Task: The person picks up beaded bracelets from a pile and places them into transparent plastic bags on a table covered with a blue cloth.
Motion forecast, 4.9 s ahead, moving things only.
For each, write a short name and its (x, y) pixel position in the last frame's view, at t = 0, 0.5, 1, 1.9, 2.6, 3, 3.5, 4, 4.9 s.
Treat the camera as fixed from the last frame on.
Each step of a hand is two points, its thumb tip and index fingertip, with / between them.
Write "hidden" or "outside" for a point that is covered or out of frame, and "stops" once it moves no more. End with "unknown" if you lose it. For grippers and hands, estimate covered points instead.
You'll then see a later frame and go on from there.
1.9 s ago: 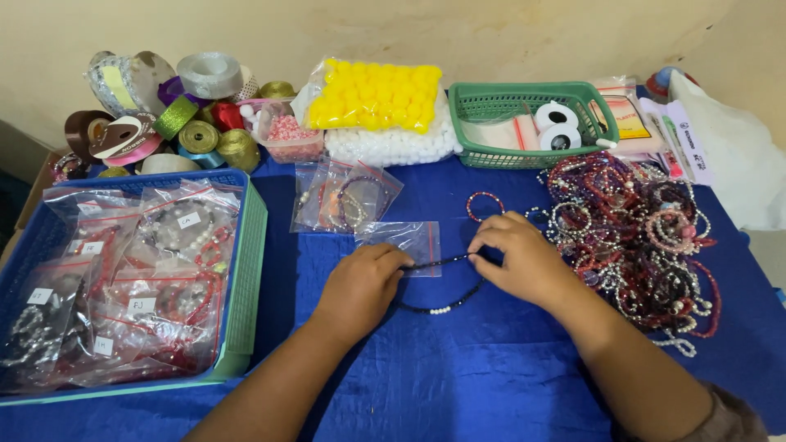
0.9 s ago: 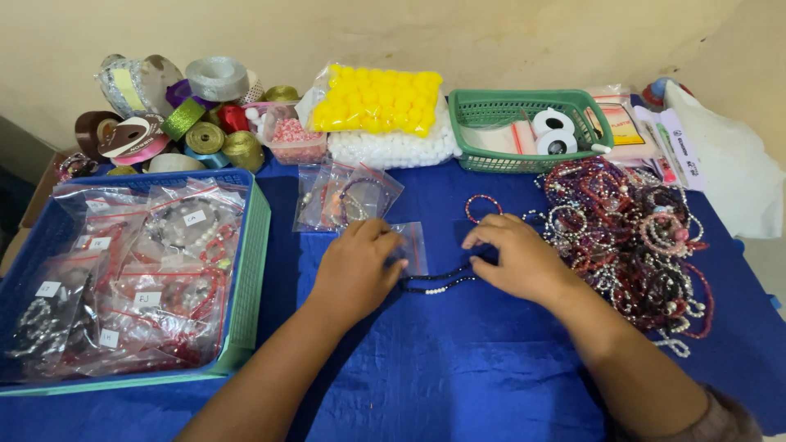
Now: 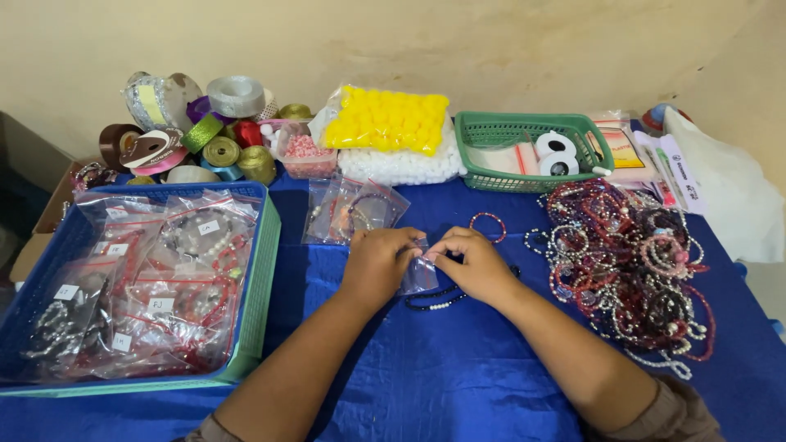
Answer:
black beaded strand with white beads: (437, 300) (437, 300) (437, 300) (437, 300) (442, 298) (443, 297) (462, 273) (465, 253) (450, 261)
small clear zip bag: (418, 271) (425, 269) (431, 279) (420, 263) (415, 259) (415, 258) (415, 257) (421, 261) (417, 256)
left hand: (419, 253)/(420, 237) (414, 251)/(430, 230) (440, 261)/(437, 232) (433, 287)/(425, 242) (431, 281)/(415, 238) (431, 281)/(415, 237) (430, 281)/(414, 234) (442, 285)/(420, 242) (439, 277)/(417, 232)
right hand: (430, 260)/(428, 258) (440, 260)/(434, 248) (438, 260)/(435, 251) (444, 262)/(445, 243) (462, 305)/(459, 293) (467, 297)/(458, 288) (475, 262)/(468, 266) (460, 225)/(452, 232) (444, 251)/(439, 246)

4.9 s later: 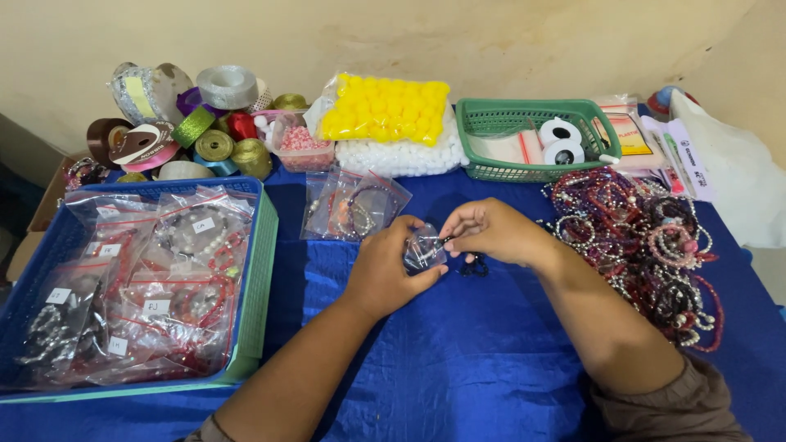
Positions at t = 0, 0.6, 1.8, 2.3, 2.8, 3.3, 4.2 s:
black beaded strand with white beads: (457, 255) (452, 258) (445, 266) (450, 252) (443, 258) (430, 258) (442, 291)
small clear zip bag: (422, 250) (426, 256) (431, 257) (431, 255) (432, 255) (429, 255) (444, 286)
left hand: (445, 272)/(422, 226) (442, 282)/(429, 220) (439, 282)/(434, 224) (442, 282)/(433, 222) (441, 281)/(432, 220) (437, 280)/(429, 220) (442, 257)/(443, 238)
right hand: (450, 244)/(444, 239) (443, 251)/(435, 237) (468, 278)/(466, 267) (457, 231)/(451, 231) (447, 231)/(444, 221) (452, 265)/(453, 254) (455, 241)/(445, 238)

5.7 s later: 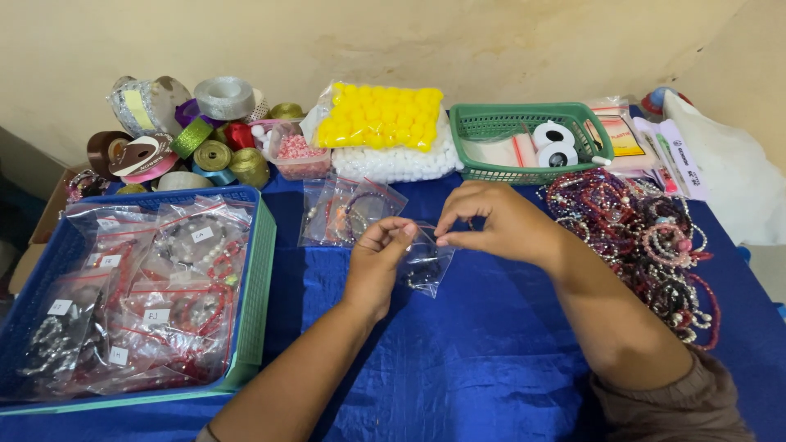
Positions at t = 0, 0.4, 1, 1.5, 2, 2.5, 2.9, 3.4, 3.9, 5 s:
black beaded strand with white beads: (421, 270) (428, 262) (427, 257) (432, 288) (428, 294) (428, 300) (428, 304) (423, 303) (422, 303) (442, 306)
small clear zip bag: (424, 260) (429, 248) (434, 238) (435, 266) (428, 275) (429, 281) (429, 283) (424, 283) (423, 283) (443, 285)
left hand: (411, 229)/(411, 226) (409, 228)/(409, 217) (444, 267)/(445, 263) (434, 256)/(440, 270) (417, 243)/(422, 243) (426, 248)/(429, 245) stops
right hand: (444, 248)/(443, 237) (446, 240)/(437, 233) (462, 231)/(455, 204) (454, 250)/(445, 226) (450, 241)/(440, 239) (443, 248)/(436, 244) stops

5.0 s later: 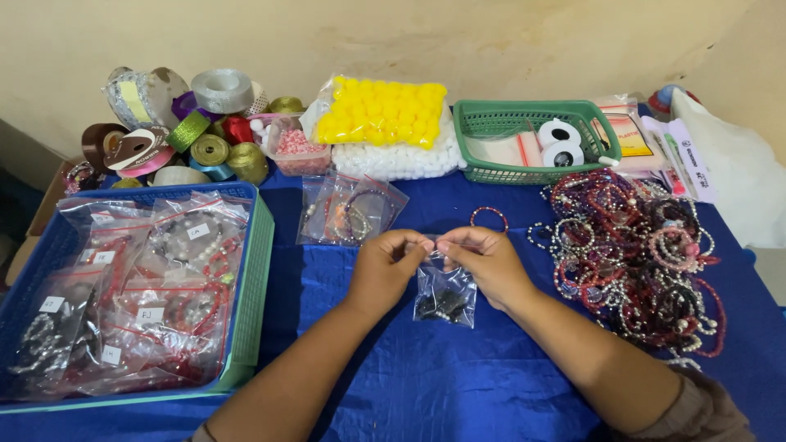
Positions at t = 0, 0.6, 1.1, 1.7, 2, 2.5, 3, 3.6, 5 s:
black beaded strand with white beads: (443, 306) (432, 302) (430, 307) (417, 307) (418, 305) (426, 300) (412, 248) hidden (323, 246)
small clear zip bag: (445, 285) (434, 282) (432, 285) (421, 288) (421, 287) (428, 276) (416, 226) (364, 205) (326, 226)
left hand: (428, 249)/(431, 247) (433, 252)/(434, 247) (430, 250)/(429, 251) (430, 253)/(431, 252) (428, 252)/(430, 252) (418, 242)/(424, 243) (386, 214)/(395, 207) (378, 238)/(346, 187) (454, 232)/(453, 204)
right hand: (445, 247)/(439, 244) (444, 251)/(439, 247) (444, 249)/(437, 249) (443, 250)/(436, 251) (443, 251)/(436, 250) (455, 241)/(452, 244) (445, 193)/(442, 199) (374, 171)/(375, 176) (496, 193)/(499, 185)

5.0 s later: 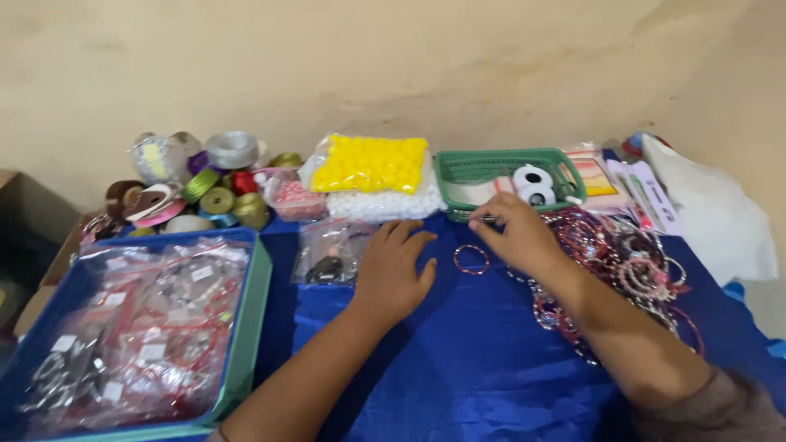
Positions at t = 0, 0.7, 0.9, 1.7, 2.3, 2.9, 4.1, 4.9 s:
small clear zip bag: hidden (487, 195) (486, 199) (484, 199) (480, 201) (418, 284) (399, 303) (402, 317)
left hand: (432, 263)/(430, 238) (467, 189)/(475, 187) (472, 203)/(470, 191) (471, 184)/(477, 180) (462, 202)/(472, 205) (415, 258)/(418, 257) (396, 296)/(397, 281) (409, 297)/(399, 295)
right hand: (472, 227)/(475, 219) (494, 190)/(494, 176) (492, 195)/(495, 182) (493, 192)/(494, 185) (491, 204)/(492, 200) (441, 262)/(436, 250) (417, 288)/(414, 272) (412, 299)/(417, 280)

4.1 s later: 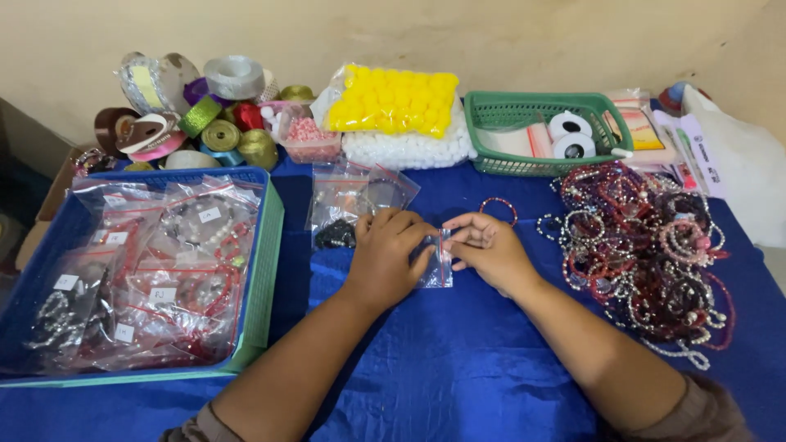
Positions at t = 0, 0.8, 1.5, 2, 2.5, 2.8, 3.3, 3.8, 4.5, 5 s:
small clear zip bag: (430, 260) (433, 274) (431, 274) (431, 276) (434, 276) (431, 277) (433, 275) (434, 277) (429, 266) (426, 260)
left hand: (431, 252)/(433, 236) (444, 254)/(433, 252) (436, 248)/(429, 246) (433, 253)/(426, 249) (434, 255)/(428, 251) (442, 254)/(436, 246) (433, 246)/(432, 242) (434, 245)/(431, 244) (423, 233)/(420, 236) (421, 228)/(413, 229)
right hand: (448, 245)/(444, 228) (442, 256)/(448, 237) (441, 254)/(435, 244) (439, 258)/(434, 246) (442, 258)/(441, 249) (441, 258)/(442, 241) (441, 250)/(440, 239) (441, 252)/(444, 244) (451, 260)/(434, 254) (450, 262)/(433, 256)

